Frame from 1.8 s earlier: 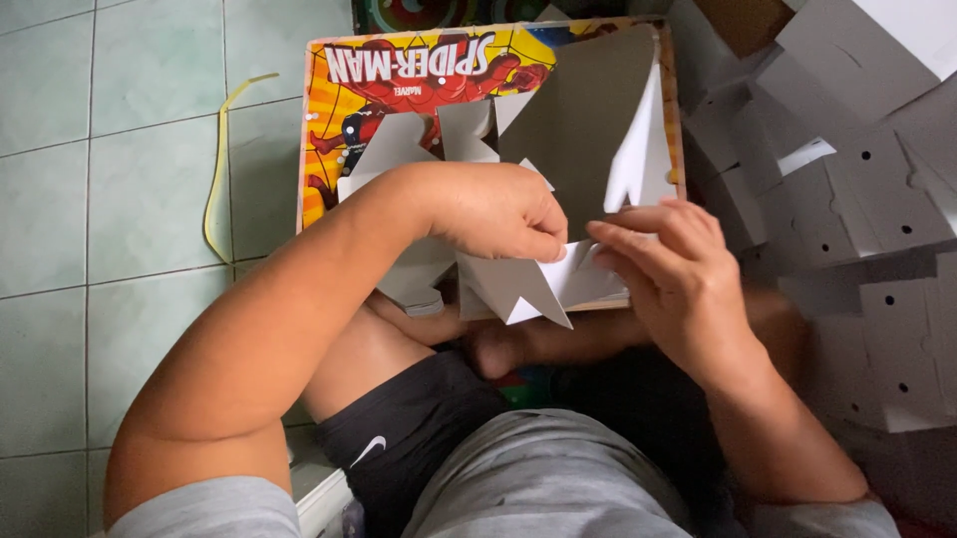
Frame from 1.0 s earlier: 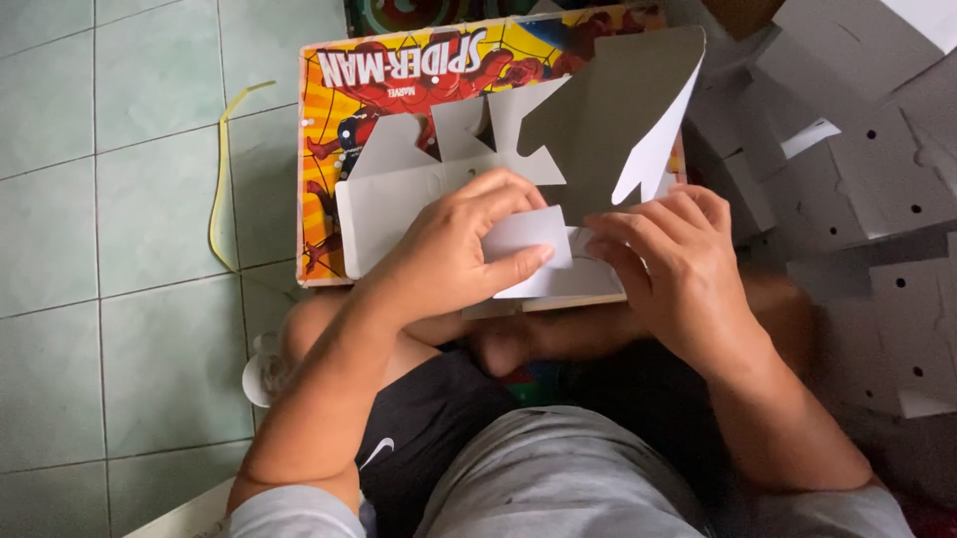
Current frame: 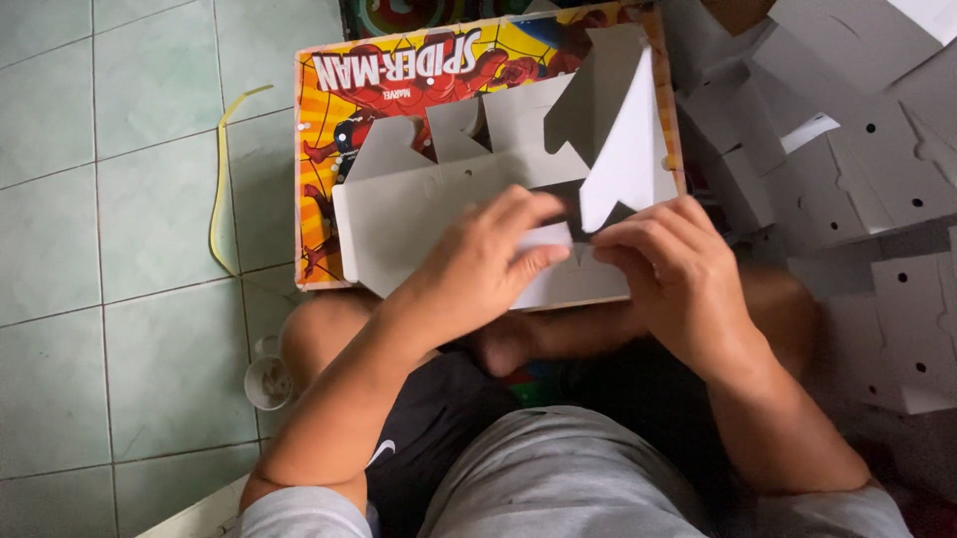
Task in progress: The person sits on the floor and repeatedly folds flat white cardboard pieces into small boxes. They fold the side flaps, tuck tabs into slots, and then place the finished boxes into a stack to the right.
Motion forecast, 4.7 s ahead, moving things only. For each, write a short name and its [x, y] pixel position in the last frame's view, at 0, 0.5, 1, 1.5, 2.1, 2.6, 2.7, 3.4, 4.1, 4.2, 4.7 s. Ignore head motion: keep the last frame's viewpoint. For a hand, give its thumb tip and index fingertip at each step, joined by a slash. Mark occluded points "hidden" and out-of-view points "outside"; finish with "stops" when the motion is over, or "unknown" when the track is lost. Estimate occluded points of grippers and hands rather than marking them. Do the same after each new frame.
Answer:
white cardboard folding box: [586, 206] [585, 207] [591, 206] [594, 207] [587, 202] [598, 206] [605, 196] [594, 199] stops
left hand: [563, 250]/[559, 214] [549, 230]/[527, 237] [557, 243]/[539, 246] [564, 267]/[550, 252] [580, 275]/[568, 252] [579, 266]/[550, 195] [499, 225]/[462, 175] [485, 263]/[558, 215] [514, 265]/[563, 236] [517, 261]/[563, 237] [513, 263]/[566, 226]
right hand: [604, 238]/[604, 246] [614, 236]/[611, 251] [615, 235]/[615, 250] [616, 230]/[618, 245] [611, 242]/[606, 259] [635, 230]/[631, 249] [656, 215]/[663, 236] [624, 275]/[617, 256] [673, 262]/[708, 210] [659, 252]/[695, 212] [643, 239]/[683, 224]

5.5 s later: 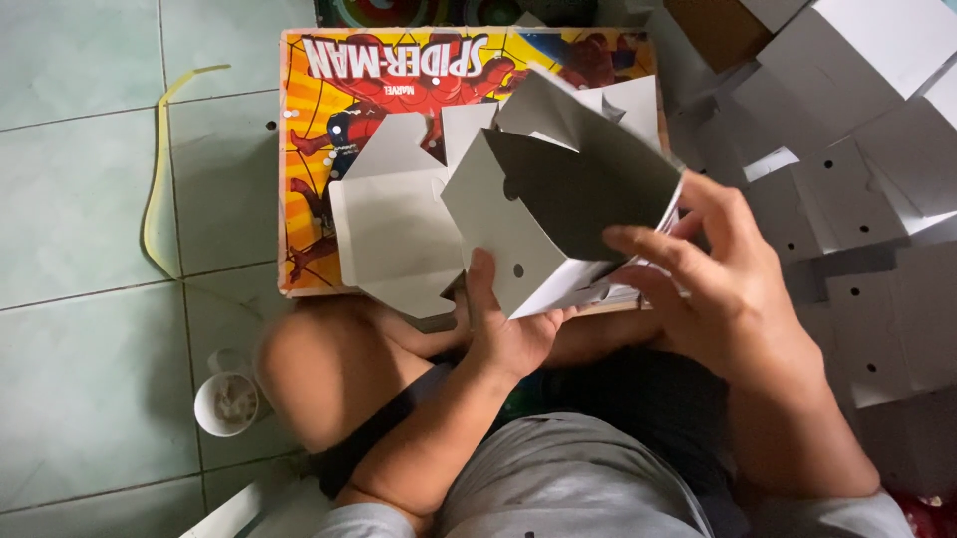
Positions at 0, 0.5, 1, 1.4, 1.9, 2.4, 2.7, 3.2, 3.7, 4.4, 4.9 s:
white cardboard folding box: [556, 202] [565, 191] [547, 193] [527, 206] [580, 226] [573, 256] [571, 252] [573, 260] [583, 263] [555, 272] [556, 262]
left hand: [478, 252]/[547, 214] [480, 250]/[548, 217] [492, 260]/[554, 225] [497, 271]/[553, 222] [582, 329]/[471, 201] [595, 328]/[507, 230] [591, 336]/[509, 225] [593, 344]/[512, 231] [597, 340]/[524, 240] [530, 321]/[486, 186] [526, 275]/[508, 213]
right hand: [623, 265]/[616, 233] [627, 268]/[668, 239] [601, 254]/[632, 248] [598, 268]/[622, 236] [705, 258]/[746, 172] [632, 234]/[598, 224] [637, 243]/[613, 241] [632, 273]/[599, 259] [624, 267]/[640, 183] [616, 354]/[594, 207] [586, 302]/[609, 188]

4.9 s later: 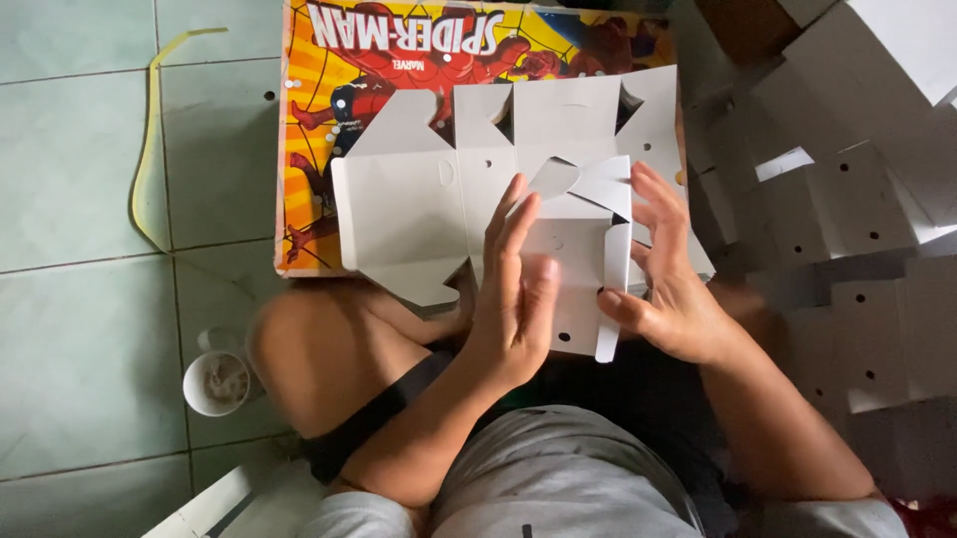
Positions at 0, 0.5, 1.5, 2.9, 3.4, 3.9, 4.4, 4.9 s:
white cardboard folding box: [576, 254] [583, 246] [592, 238] [916, 37] hidden hidden hidden hidden
white cardboard folding box: [478, 176] [478, 176] [478, 176] [478, 176] [478, 176] [478, 176] [478, 176] [546, 184]
left hand: [545, 266]/[531, 200] [606, 313]/[509, 183] [605, 334]/[519, 193] [558, 290]/[542, 254] [559, 272]/[529, 287] [556, 281]/[534, 281] [556, 296]/[542, 267] [561, 303]/[551, 252]
right hand: [604, 296]/[633, 179] [617, 296]/[654, 184] [602, 314]/[650, 197] [913, 63]/outside [683, 237]/[676, 208] [658, 256]/[635, 251] [663, 289]/[651, 274] [701, 223]/[685, 223]

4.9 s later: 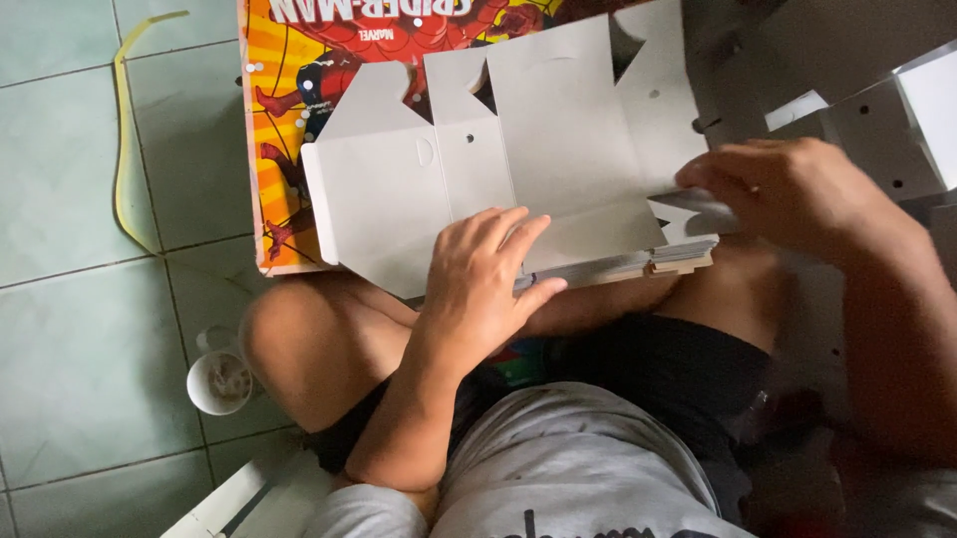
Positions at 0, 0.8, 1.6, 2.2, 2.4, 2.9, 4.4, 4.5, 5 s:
white cardboard folding box: [520, 154] [514, 170] [514, 180] [507, 185] [505, 186] [495, 179] [502, 147] [504, 147] [522, 136]
left hand: [559, 278]/[545, 224] [550, 250]/[541, 239] [518, 221]/[508, 226] [536, 233]/[516, 256] [537, 238]/[517, 262] [506, 277]/[506, 257] [537, 235]/[541, 223] [538, 234]/[545, 222] [544, 232]/[557, 211]
right hand: [708, 180]/[690, 180] [710, 193]/[702, 190] [707, 197]/[698, 201] [626, 214]/[631, 212] [612, 218]/[631, 229] [593, 229]/[609, 212] [578, 221]/[584, 226] stops

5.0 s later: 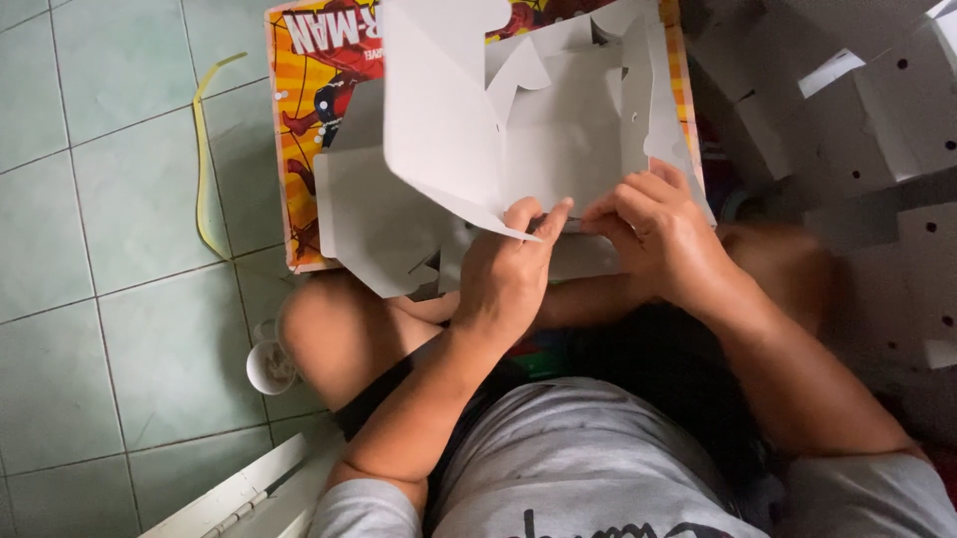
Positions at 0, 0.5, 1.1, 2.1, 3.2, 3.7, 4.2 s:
white cardboard folding box: [531, 134] [599, 113] [640, 152] [558, 137] [567, 140] [558, 166] [558, 163]
left hand: [554, 227]/[565, 205] [571, 267]/[580, 238] [499, 274]/[484, 175] [480, 202]/[465, 210] [494, 198]/[490, 228] [528, 198]/[525, 224] [533, 184]/[522, 206]
right hand: [587, 219]/[593, 221] [664, 174]/[669, 182] [783, 64]/[795, 40] [619, 141]/[601, 71] [623, 157]/[639, 136] [589, 190]/[604, 120] [624, 179]/[639, 130]

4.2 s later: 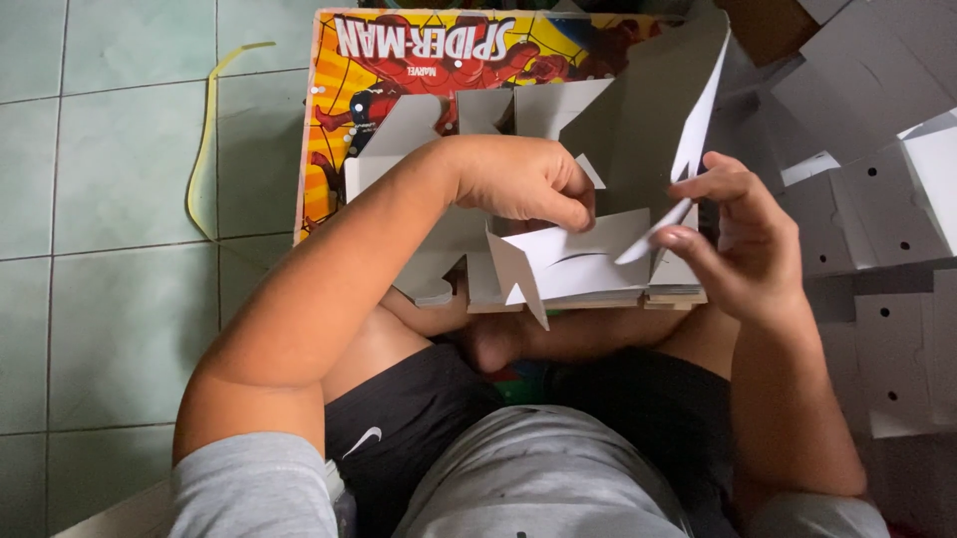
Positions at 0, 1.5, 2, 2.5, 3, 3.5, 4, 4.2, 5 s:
white cardboard folding box: [606, 209] [611, 214] [608, 210] [602, 205] [614, 193] [598, 184] [595, 190] [588, 186] [554, 215]
left hand: [582, 224]/[566, 243] [550, 296]/[542, 257] [565, 247]/[540, 244] [585, 247]/[564, 243] [467, 227]/[491, 193] [477, 245]/[571, 202] [503, 242]/[580, 202] [509, 247]/[579, 206] [544, 283]/[556, 236]
right hand: [661, 235]/[683, 194] [608, 293]/[612, 222] [611, 296]/[612, 235] [609, 299]/[610, 243] [616, 278]/[665, 234] [741, 327]/[804, 275] [659, 251]/[699, 209] [637, 246]/[669, 218] [648, 325]/[715, 225]

